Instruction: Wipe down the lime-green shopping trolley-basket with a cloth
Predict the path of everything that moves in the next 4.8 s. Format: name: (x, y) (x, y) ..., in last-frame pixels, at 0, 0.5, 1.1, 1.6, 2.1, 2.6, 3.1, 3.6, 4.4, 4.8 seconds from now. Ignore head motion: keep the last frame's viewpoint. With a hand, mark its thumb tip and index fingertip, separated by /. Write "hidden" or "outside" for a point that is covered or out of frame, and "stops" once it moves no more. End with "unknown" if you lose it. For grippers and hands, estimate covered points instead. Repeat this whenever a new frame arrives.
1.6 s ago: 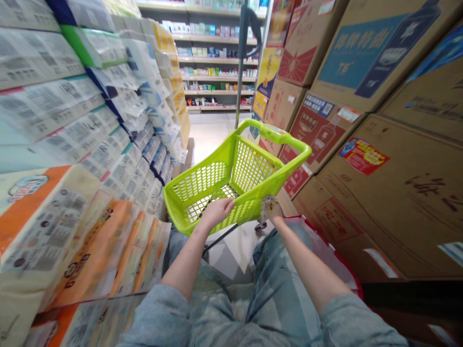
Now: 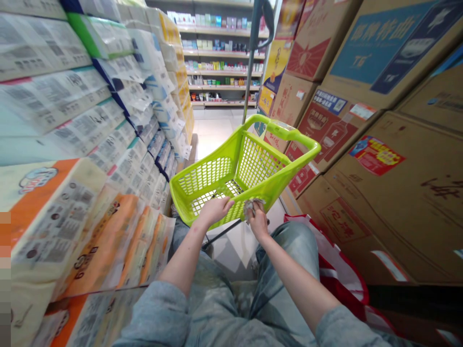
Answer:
grey cleaning cloth: (250, 208) (252, 205) (258, 205) (260, 212) (257, 214) (254, 212) (249, 210) (248, 207) (249, 212) (245, 211)
left hand: (233, 202)/(228, 207) (233, 202)/(228, 207) (233, 202)/(228, 207) (233, 202)/(227, 206) (233, 202)/(227, 206) (233, 202)/(227, 206) (233, 202)/(227, 206) (222, 205)/(218, 207) stops
right hand: (250, 207)/(249, 200) (252, 207)/(250, 199) (258, 207)/(255, 200) (259, 210)/(256, 204) (258, 214)/(254, 208) (254, 213)/(250, 207) (248, 212)/(244, 205) (248, 210)/(243, 204) (249, 214)/(244, 208) (245, 213)/(239, 206)

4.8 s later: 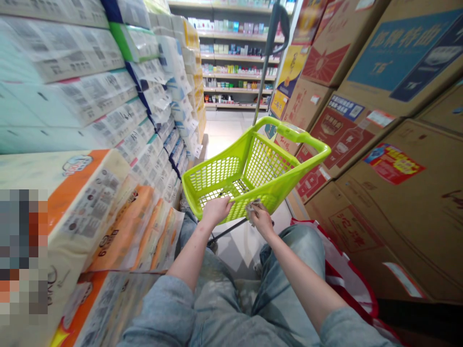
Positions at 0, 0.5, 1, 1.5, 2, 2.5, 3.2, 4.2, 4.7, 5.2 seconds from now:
grey cleaning cloth: (252, 210) (250, 213) (247, 207) (252, 212) (249, 211) (246, 215) (245, 217) (244, 203) (257, 212) (253, 203)
left hand: (233, 203)/(228, 205) (233, 203)/(228, 205) (233, 203)/(228, 205) (233, 204)/(229, 206) (233, 204)/(229, 206) (233, 204)/(229, 205) (233, 204)/(228, 205) (219, 208)/(216, 206) (235, 207)/(231, 205) (236, 208)/(233, 204)
right hand: (253, 212)/(247, 205) (251, 213)/(247, 206) (248, 209)/(244, 200) (253, 214)/(250, 206) (249, 214)/(245, 205) (248, 215)/(243, 208) (246, 218)/(242, 210) (245, 207)/(240, 200) (258, 211)/(255, 204) (253, 200)/(249, 198)

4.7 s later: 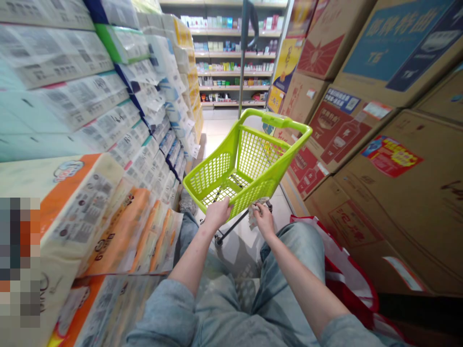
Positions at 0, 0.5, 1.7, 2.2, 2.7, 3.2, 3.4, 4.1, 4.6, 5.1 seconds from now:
grey cleaning cloth: (255, 211) (250, 202) (247, 206) (248, 211) (247, 189) (271, 168) (266, 172) (268, 167) (267, 165) (251, 189)
left hand: (232, 206)/(228, 204) (233, 208)/(230, 204) (234, 208)/(231, 204) (233, 209)/(233, 204) (234, 210)/(234, 205) (237, 211)/(236, 205) (239, 211)/(238, 205) (240, 209)/(239, 202) (239, 214)/(234, 212) (242, 211)/(237, 210)
right hand: (256, 210)/(253, 203) (250, 199)/(247, 197) (247, 203)/(243, 200) (249, 205)/(246, 202) (247, 190)/(244, 184) (269, 165)/(267, 165) (264, 173)/(261, 173) (268, 167)/(265, 167) (266, 163)/(264, 164) (249, 191)/(246, 188)

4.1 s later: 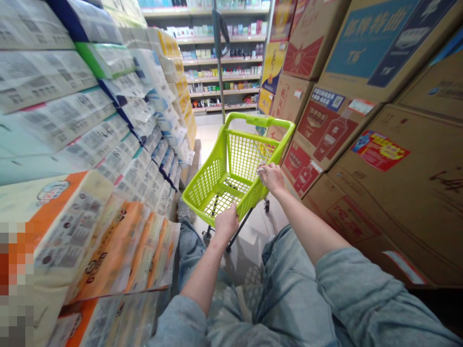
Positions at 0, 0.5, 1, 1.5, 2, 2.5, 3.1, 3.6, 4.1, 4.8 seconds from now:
lime-green shopping trolley: (234, 172) (233, 169) (234, 171) (233, 170) (233, 170) (233, 170) (231, 167) (228, 165) (226, 164) (224, 167)
grey cleaning cloth: (261, 171) (260, 168) (245, 194) (250, 183) (241, 200) (256, 190) (251, 205) (242, 195) (249, 183) (252, 199)
left hand: (236, 215)/(234, 208) (235, 220)/(230, 218) (238, 217)/(233, 217) (234, 220)/(232, 220) (236, 219)/(234, 218) (237, 219)/(235, 218) (237, 215)/(235, 213) (228, 212)/(224, 213) (236, 210)/(234, 211) (242, 210)/(241, 211)
right hand: (260, 170)/(258, 170) (258, 167)/(257, 167) (244, 196)/(240, 194) (248, 185)/(246, 184) (242, 203)/(238, 199) (257, 184)/(254, 181) (251, 202)/(247, 197) (239, 196)/(240, 192) (249, 181)/(251, 182) (252, 193)/(251, 198)

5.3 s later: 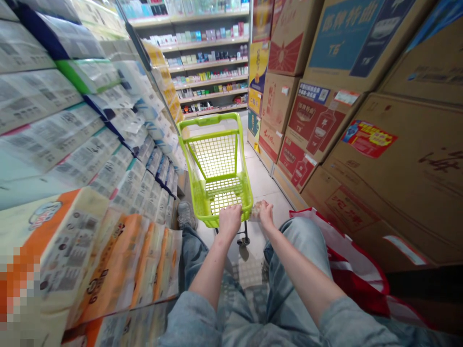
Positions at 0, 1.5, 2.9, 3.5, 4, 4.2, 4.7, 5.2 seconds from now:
grey cleaning cloth: (256, 210) (252, 214) (255, 196) (239, 205) (247, 200) (243, 205) (265, 209) (240, 226)
left hand: (241, 211)/(240, 213) (232, 212)/(229, 216) (231, 215)/(230, 218) stops
right hand: (262, 199)/(256, 201) (253, 211)/(254, 212) (252, 195)/(255, 199) (241, 209)/(235, 205) (251, 207)/(246, 198) (246, 214)/(239, 204) (269, 205)/(268, 203) (242, 220)/(241, 220)

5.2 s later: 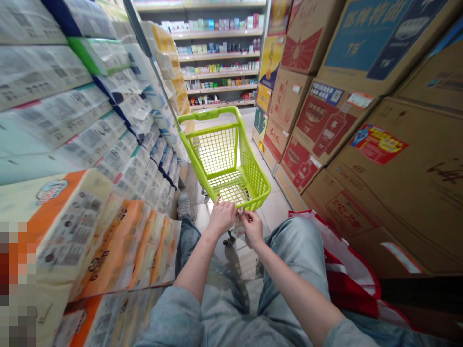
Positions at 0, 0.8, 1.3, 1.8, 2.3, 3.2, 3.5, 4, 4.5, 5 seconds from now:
grey cleaning cloth: (239, 221) (254, 215) (257, 216) (259, 212) (250, 217) (247, 220) (245, 219) (248, 216) (245, 218) (253, 214)
right hand: (242, 215)/(241, 214) (255, 211)/(251, 206) (259, 210)/(255, 209) (261, 206)/(257, 201) (252, 214)/(246, 208) (248, 215)/(243, 210) (246, 219)/(239, 213) (250, 215)/(244, 210) (244, 217)/(238, 213) (256, 212)/(251, 206)

